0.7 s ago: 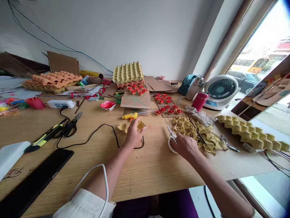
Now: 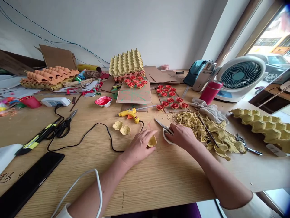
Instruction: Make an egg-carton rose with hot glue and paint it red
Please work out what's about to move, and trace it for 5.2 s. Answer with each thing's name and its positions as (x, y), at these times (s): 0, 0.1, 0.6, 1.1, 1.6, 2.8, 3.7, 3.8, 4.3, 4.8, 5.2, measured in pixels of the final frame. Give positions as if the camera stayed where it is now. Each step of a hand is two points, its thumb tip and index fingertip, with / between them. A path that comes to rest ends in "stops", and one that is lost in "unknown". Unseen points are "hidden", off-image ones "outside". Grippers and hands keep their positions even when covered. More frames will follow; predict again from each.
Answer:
yellow egg-carton petal cup: (152, 142) (153, 127) stops
yellow egg-carton petal cup: (125, 130) (125, 130) (125, 130) (125, 130) (126, 131) (165, 154) (157, 150) (156, 149) (156, 146) (147, 138) (150, 140)
white-handled scissors: (166, 131) (166, 132) (167, 132) (167, 132) (167, 133) (161, 127) (161, 127) (160, 127) (156, 121) stops
thin white stick: hidden hidden hidden hidden hidden hidden hidden hidden (160, 123) (156, 127) (153, 138)
left hand: (154, 147)/(159, 133) (155, 149)/(158, 131) (151, 147)/(157, 130) (150, 143)/(154, 126) (122, 128)/(123, 129) (157, 147)/(161, 151) (151, 145)/(154, 146) (151, 144)/(153, 146) (152, 142)/(154, 144) (141, 135)/(142, 136) (143, 136)/(145, 137)
right hand: (166, 133)/(171, 132) (167, 135)/(172, 134) (170, 134)/(173, 134) (169, 132)/(170, 132) (169, 134)/(172, 134) (227, 127)/(224, 127) (163, 133)/(167, 129) (165, 132)/(167, 129) (163, 123)/(162, 123) (155, 128)/(158, 133) (154, 137)/(156, 141)

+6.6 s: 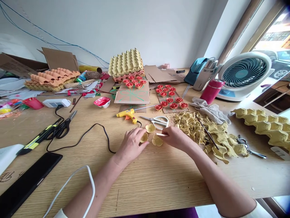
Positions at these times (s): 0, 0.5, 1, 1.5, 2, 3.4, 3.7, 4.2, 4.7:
yellow egg-carton petal cup: (144, 138) (151, 139) (148, 145) (145, 141) stops
thin white stick: (162, 135) (160, 137) (157, 132) (153, 136) (154, 140) hidden hidden hidden hidden
left hand: (145, 141)/(148, 132) (154, 143)/(153, 132) (150, 144)/(154, 143) (144, 142)/(150, 138) (143, 144)/(150, 139) (152, 142)/(153, 137) (152, 141)/(154, 139) (152, 140)/(152, 136) (151, 140)/(152, 136)
right hand: (160, 137)/(166, 142) (157, 137)/(161, 142) (160, 134)/(157, 141) (158, 137)/(154, 138) (156, 141)/(152, 142) (157, 141)/(149, 141) (156, 140)/(151, 142) (157, 141)/(152, 143) (155, 140)/(151, 140)

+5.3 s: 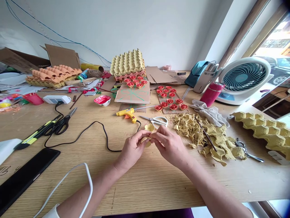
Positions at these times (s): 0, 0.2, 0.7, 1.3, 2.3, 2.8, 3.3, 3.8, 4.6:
yellow egg-carton petal cup: (145, 140) (146, 141) (145, 140) (146, 140) (146, 139) (142, 136) (146, 137) stops
left hand: (150, 139)/(153, 135) (151, 139)/(153, 136) (149, 138)/(153, 133) (149, 138)/(153, 133) (149, 138)/(153, 133) (145, 135)/(149, 132) (146, 139)/(150, 133) (149, 139)/(151, 133) (150, 139)/(152, 134)

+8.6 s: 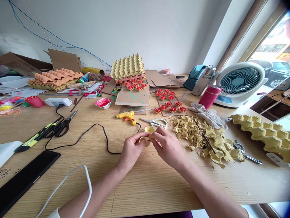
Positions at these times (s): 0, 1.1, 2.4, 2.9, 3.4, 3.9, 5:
left hand: (149, 139)/(151, 134) (147, 141)/(151, 133) (150, 140)/(152, 138) (149, 139)/(150, 137) (149, 139)/(148, 139) stops

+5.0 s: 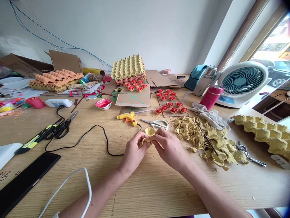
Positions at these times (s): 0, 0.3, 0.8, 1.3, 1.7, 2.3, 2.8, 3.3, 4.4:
left hand: (150, 142)/(148, 142) (153, 141)/(147, 140) (152, 143)/(149, 140) (148, 138)/(147, 134) (150, 141)/(150, 135) (145, 143)/(152, 137) stops

